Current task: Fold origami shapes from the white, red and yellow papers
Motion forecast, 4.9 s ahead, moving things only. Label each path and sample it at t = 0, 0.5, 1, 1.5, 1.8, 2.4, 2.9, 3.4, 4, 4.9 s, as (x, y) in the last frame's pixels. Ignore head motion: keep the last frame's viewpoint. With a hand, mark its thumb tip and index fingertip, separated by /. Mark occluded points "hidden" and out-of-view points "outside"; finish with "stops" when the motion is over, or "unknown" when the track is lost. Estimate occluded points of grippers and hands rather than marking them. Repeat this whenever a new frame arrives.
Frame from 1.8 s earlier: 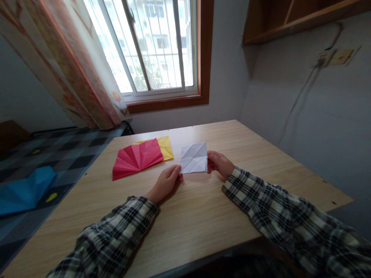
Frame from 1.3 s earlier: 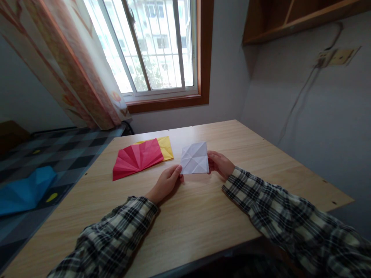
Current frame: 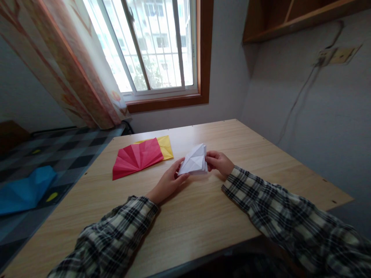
white origami paper: (194, 161) (185, 159) (186, 157) (181, 155) (180, 156) (180, 159) (180, 162) (180, 163) (189, 162) (191, 152)
left hand: (190, 175)/(187, 159) (178, 162)/(180, 169) (181, 166)/(179, 172) (174, 160)/(172, 165) (173, 160)/(172, 163) (172, 159)/(174, 160) (173, 158)/(175, 159) (174, 159)/(176, 159) (179, 161)/(181, 161) (179, 164)/(177, 160)
right hand: (202, 158)/(202, 161) (203, 157)/(203, 158) (206, 153)/(206, 156) (204, 156)/(204, 156) (203, 158)/(202, 156) (202, 166)/(199, 148) (199, 180)/(193, 156) (198, 173)/(190, 158) (204, 156)/(197, 155) (208, 150)/(204, 149)

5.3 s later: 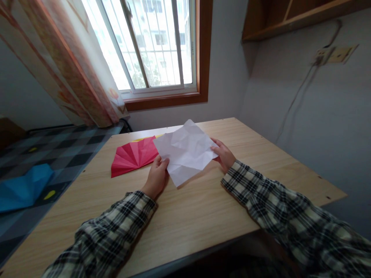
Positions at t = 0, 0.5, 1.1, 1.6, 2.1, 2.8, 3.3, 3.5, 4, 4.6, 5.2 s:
white origami paper: (185, 152) (186, 154) (190, 160) (185, 155) (187, 151) (186, 151) (186, 153) (187, 154) (188, 153) (187, 150) (188, 153)

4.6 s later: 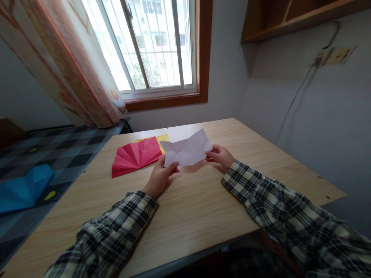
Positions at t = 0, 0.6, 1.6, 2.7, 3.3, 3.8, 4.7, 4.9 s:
white origami paper: (187, 151) (188, 154) (187, 152) (188, 159) (186, 151) (183, 154) (184, 156) (187, 160)
left hand: (179, 163)/(175, 158) (182, 165)/(181, 161) (181, 165)/(178, 163) (183, 171)/(184, 168) (181, 162)/(179, 153) (185, 169)/(183, 171) (182, 169)/(181, 172) (185, 170)/(186, 170)
right hand: (203, 153)/(207, 153) (203, 163)/(203, 157) (202, 158)/(204, 153) (199, 162)/(201, 160) (199, 156)/(202, 154) (199, 158)/(202, 156) (196, 165)/(194, 155) (196, 166)/(193, 163)

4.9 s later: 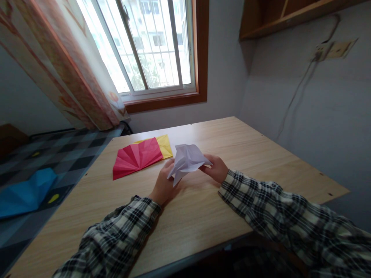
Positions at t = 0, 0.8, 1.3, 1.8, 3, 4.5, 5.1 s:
left hand: (185, 171)/(186, 170) (184, 172)/(185, 174) (188, 173)/(189, 169) (189, 170)/(188, 167) (193, 172)/(192, 169) (188, 168)/(186, 174) (189, 167)/(185, 178)

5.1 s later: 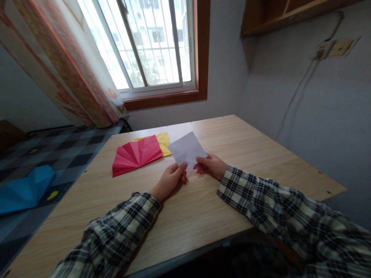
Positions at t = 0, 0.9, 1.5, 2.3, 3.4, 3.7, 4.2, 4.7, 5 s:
white origami paper: (187, 151) (188, 150) (185, 150) (192, 157) (192, 161) stops
left hand: (189, 164)/(185, 175) (190, 163)/(187, 175) (188, 162)/(185, 174) (193, 169)/(191, 178) (178, 157)/(180, 171) (180, 156)/(180, 168) (179, 156)/(179, 165) stops
right hand: (194, 158)/(194, 162) (197, 155)/(195, 170) (200, 148)/(199, 159) (192, 166)/(191, 170) (193, 168)/(191, 169) (192, 168)/(192, 170) (193, 165)/(195, 171) (197, 156)/(197, 160) (197, 158)/(196, 159)

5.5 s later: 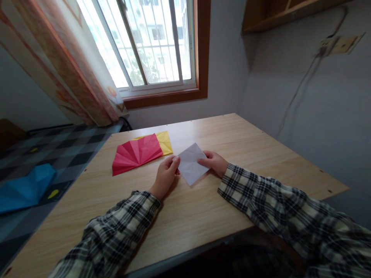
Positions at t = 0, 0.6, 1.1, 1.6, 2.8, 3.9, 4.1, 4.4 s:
white origami paper: (193, 164) (196, 166) (195, 164) (193, 160) (188, 150) (190, 152) stops
left hand: (182, 158)/(181, 166) (185, 160)/(184, 168) (186, 161)/(185, 165) (189, 164)/(189, 167) (189, 164)/(188, 167) (190, 166)/(190, 169) (190, 166)/(190, 169) (189, 165)/(186, 176)
right hand: (196, 162)/(193, 159) (196, 156)/(193, 159) (199, 149)/(195, 156) (200, 149)/(196, 156) (203, 150)/(203, 139) (200, 153)/(201, 147) (198, 154)/(199, 150) (199, 156)/(202, 153)

